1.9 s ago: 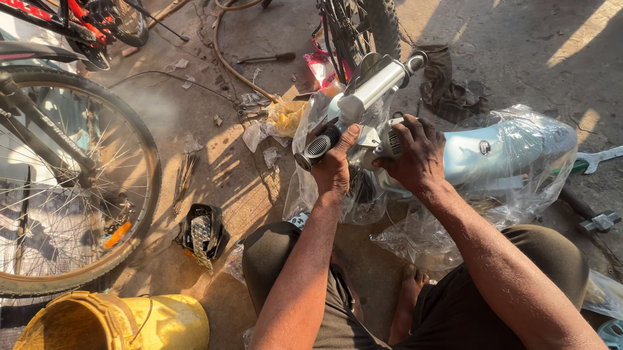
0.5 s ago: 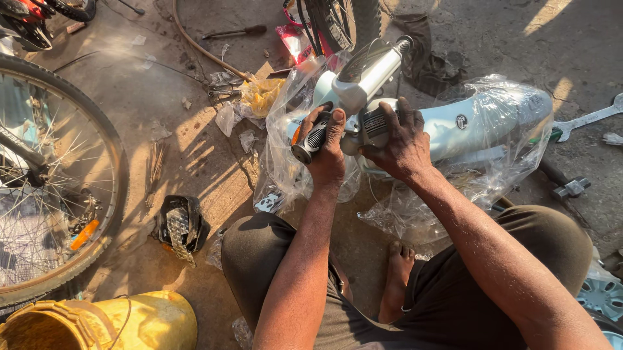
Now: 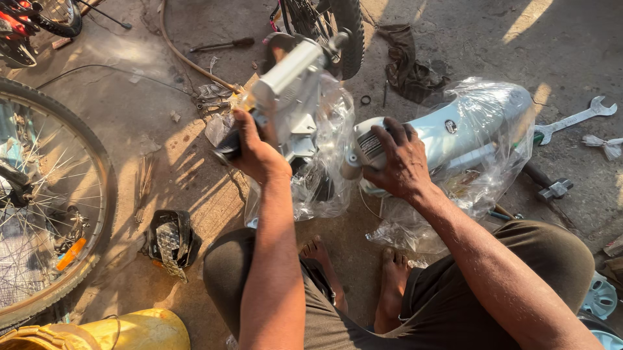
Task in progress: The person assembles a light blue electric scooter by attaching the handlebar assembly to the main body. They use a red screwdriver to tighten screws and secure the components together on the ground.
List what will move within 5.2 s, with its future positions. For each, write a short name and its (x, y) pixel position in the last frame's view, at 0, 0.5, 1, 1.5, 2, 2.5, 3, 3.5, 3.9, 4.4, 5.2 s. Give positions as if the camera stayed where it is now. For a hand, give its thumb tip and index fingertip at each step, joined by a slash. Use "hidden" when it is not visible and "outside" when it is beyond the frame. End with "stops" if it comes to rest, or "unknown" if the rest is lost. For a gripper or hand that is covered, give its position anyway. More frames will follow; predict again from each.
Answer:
white scooter handlebar assembly with black grips: (287, 89) (279, 87) (260, 100) (254, 101) (265, 100) (276, 86) (269, 92) (267, 96) (256, 101) (258, 100) (266, 97)
light blue scooter body in plastic wrap: (448, 134) (451, 138) (425, 129) (421, 126) (417, 130) stops
dark-handled screwdriver: hidden hidden hidden hidden hidden hidden hidden (343, 215) (345, 204) (330, 199) (339, 198)
long metal bolt: hidden hidden hidden hidden hidden hidden hidden hidden hidden (335, 195) (332, 181)
left hand: (242, 111)/(243, 115) (217, 90)/(228, 91) (201, 119)/(207, 121) (191, 123)/(201, 117) (210, 118)/(216, 117) (228, 109)/(241, 112) (220, 118)/(231, 121) (214, 120)/(220, 121) (207, 124)/(222, 120) (210, 122)/(216, 124) (220, 118)/(225, 117)
right hand: (368, 173)/(375, 128) (379, 188)/(375, 148) (345, 175)/(334, 158) (341, 174)/(334, 157) (328, 183)/(326, 169) (343, 201)/(341, 199) (344, 210)/(341, 208) (348, 217)/(340, 216) (342, 208)/(339, 202) (332, 199)/(329, 193) (333, 170)/(320, 180)

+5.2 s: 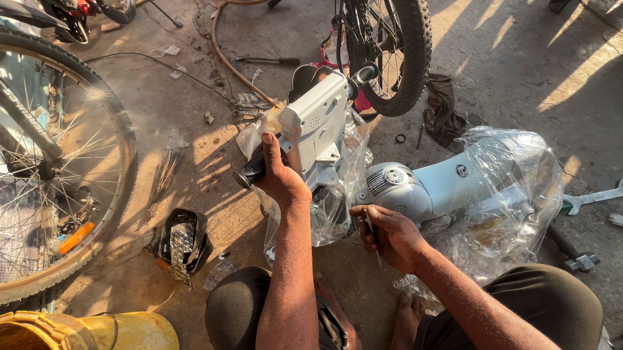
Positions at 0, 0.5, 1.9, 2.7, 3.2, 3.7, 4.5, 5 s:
white scooter handlebar assembly with black grips: (317, 122) (324, 123) (310, 155) (326, 129) (325, 127) (330, 132) (322, 124) (320, 122)
dark-handled screwdriver: (373, 238) (381, 204) hidden (342, 171) hidden hidden (377, 110) hidden
long metal bolt: (368, 219) (370, 179) hidden hidden hidden (389, 156) (391, 177) (392, 187)
left hand: (269, 136)/(268, 133) (279, 138)/(283, 140) (266, 146)/(272, 140) (271, 146)/(272, 141) (272, 143)/(272, 139) (275, 146)/(271, 142) (279, 144)/(283, 142) (278, 146)/(282, 143)
right hand: (371, 207)/(354, 215) (379, 178)/(368, 177) (301, 126)/(298, 120) (343, 171)/(340, 166) (341, 186)/(336, 166) (370, 141)/(364, 135) (373, 124)/(376, 118) (381, 189)/(378, 186)

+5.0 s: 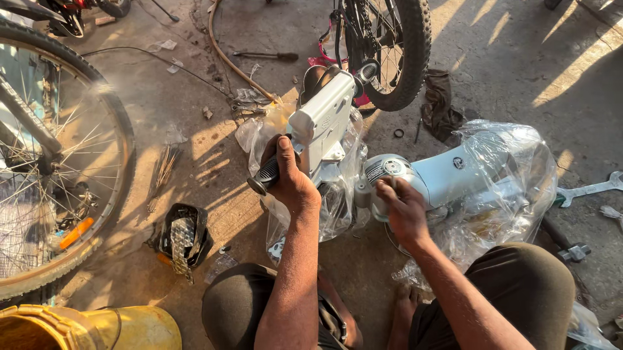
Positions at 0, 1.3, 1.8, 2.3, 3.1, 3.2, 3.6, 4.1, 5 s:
white scooter handlebar assembly with black grips: (323, 119) (329, 145) (332, 146) (334, 144) (307, 144) (308, 144) (315, 145) (338, 147) (335, 150)
light blue scooter body in plastic wrap: (456, 172) (456, 172) (456, 172) (456, 172) (456, 172) (456, 172) (460, 171) (466, 181) (480, 179)
dark-handled screwdriver: hidden (355, 166) (351, 164) (358, 163) (434, 209) (432, 205) hidden hidden hidden
long metal bolt: (393, 183) hidden hidden hidden hidden hidden hidden hidden (378, 199)
left hand: (282, 142)/(286, 140) (371, 218)/(367, 211) (336, 202)/(328, 199) (329, 195)/(314, 196) (333, 197)/(325, 210) (332, 197)/(326, 216) (334, 199)/(329, 204) (342, 205)/(336, 203) (338, 213)/(327, 209)
right hand: (382, 184)/(380, 182) (338, 176)/(344, 164) (334, 176)/(341, 164) (340, 173)/(344, 162) (419, 206)/(426, 201) (418, 214)/(429, 204) (369, 175)/(374, 147) (386, 221)/(372, 176) (385, 197)/(379, 182)

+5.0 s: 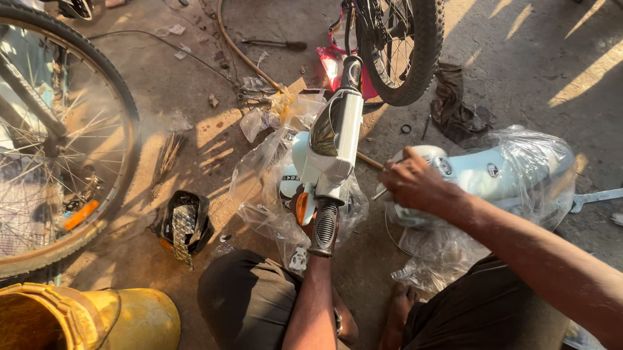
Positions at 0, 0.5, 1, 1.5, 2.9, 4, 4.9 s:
white scooter handlebar assembly with black grips: (339, 141) (371, 137) (362, 138) (366, 136) (295, 141) (305, 151) (326, 145)
light blue scooter body in plastic wrap: (487, 178) (493, 187) (490, 191) (487, 184) (470, 189) (462, 200) (462, 197)
long metal bolt: (380, 193) (388, 182) (400, 171) (413, 160) hidden hidden hidden
left hand: (338, 205)/(328, 201) (352, 199)/(326, 188) (354, 200)/(338, 188) (354, 200)/(342, 187) (330, 187)/(310, 186) (326, 197)/(317, 195) (335, 207)/(330, 192)
right hand: (387, 192)/(381, 177) (399, 195)/(396, 167) (387, 182)/(384, 174) (407, 154)/(399, 145) (373, 212)/(374, 211) (356, 176)/(360, 166) (373, 231)/(366, 202)

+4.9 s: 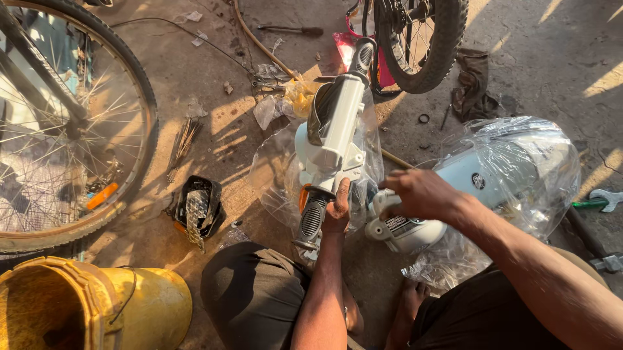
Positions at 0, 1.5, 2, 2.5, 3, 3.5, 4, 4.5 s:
white scooter handlebar assembly with black grips: (337, 131) (390, 132) (387, 133) (405, 138) (396, 129) (405, 126) (415, 130) (420, 129)
light blue scooter body in plastic wrap: (475, 188) (497, 170) (511, 158) (515, 161) (568, 170) stops
dark-handled screwdriver: hidden hidden (467, 135) (472, 138) (478, 141) (478, 141) (472, 157) (459, 161)
long metal bolt: hidden hidden (472, 139) hidden hidden hidden hidden (451, 155)
left hand: (344, 194)/(339, 179) (362, 188)/(336, 173) (350, 186)/(361, 176) (366, 188)/(340, 169) (364, 186)/(339, 169) (368, 185)/(347, 167) (376, 185)/(353, 166) (376, 185)/(354, 165)
right hand: (381, 218)/(376, 189) (399, 184)/(398, 165) (446, 134)/(454, 131) (426, 152)/(458, 126) (458, 139)/(461, 135) (466, 139)/(467, 144) (465, 135)/(457, 146) (478, 149)/(468, 149)

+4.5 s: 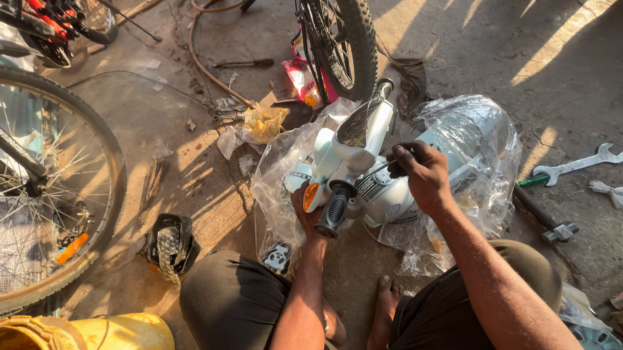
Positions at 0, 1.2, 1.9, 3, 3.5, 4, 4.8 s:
white scooter handlebar assembly with black grips: (362, 141) (346, 134) (319, 132) (312, 127) (312, 122) (331, 128) (339, 135)
light blue scooter body in plastic wrap: (448, 156) (448, 156) (448, 156) (430, 163) (421, 160) (414, 173) (414, 173)
dark-handled screwdriver: (389, 163) (359, 163) hidden hidden hidden hidden (340, 178)
long metal bolt: (382, 159) (362, 147) (331, 151) (331, 148) (332, 147) (340, 153) (345, 151)
left hand: (333, 197)/(309, 182) (339, 204)/(315, 189) (317, 193)/(311, 192) (319, 194)/(312, 184) (318, 187)/(318, 194) (325, 194)/(315, 194) (328, 202)/(318, 194)
right hand: (401, 150)/(395, 152) (355, 157)/(354, 156) (336, 163)/(338, 148) (413, 221)/(406, 227) (392, 193)/(404, 195) (346, 159)/(346, 150) (339, 155)/(336, 157)

